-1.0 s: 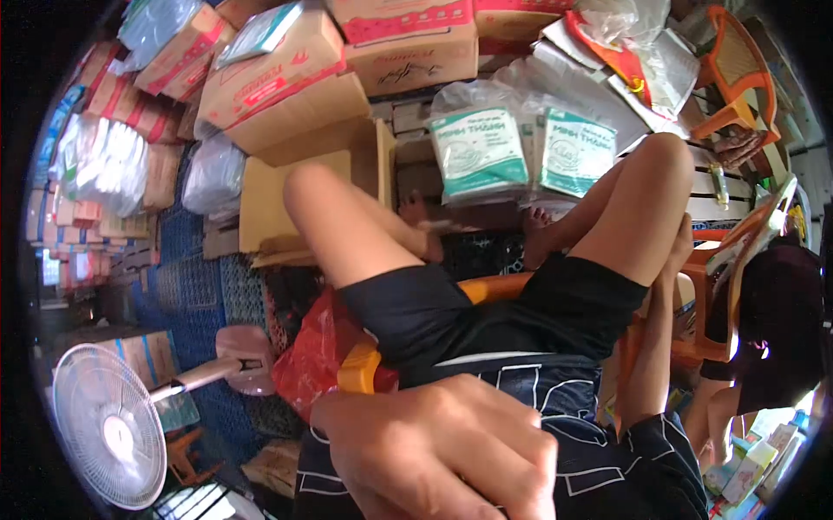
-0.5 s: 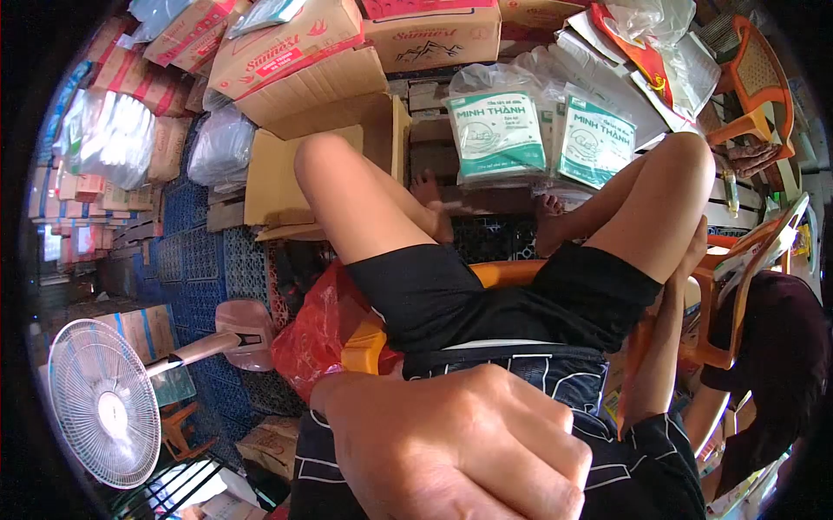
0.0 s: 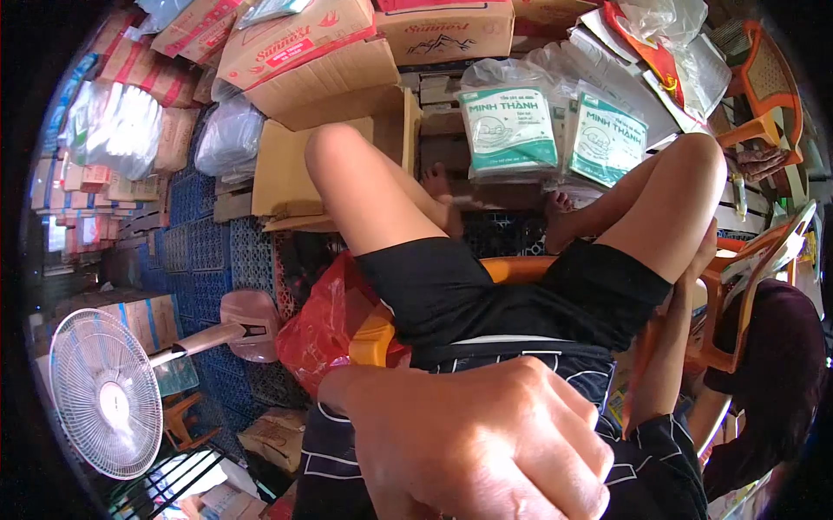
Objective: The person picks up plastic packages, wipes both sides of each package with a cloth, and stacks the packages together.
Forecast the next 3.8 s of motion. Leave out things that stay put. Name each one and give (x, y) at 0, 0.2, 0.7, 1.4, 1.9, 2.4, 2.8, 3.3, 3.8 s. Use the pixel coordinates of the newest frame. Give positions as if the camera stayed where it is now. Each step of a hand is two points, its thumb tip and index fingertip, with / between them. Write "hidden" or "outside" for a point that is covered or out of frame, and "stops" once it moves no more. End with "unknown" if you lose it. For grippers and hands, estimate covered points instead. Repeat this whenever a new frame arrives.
left hand: outside outside/(502, 508) outside/(504, 515) (565, 436)/(570, 411) outside outside outside (595, 338)/(640, 335) (507, 256)/(512, 237)

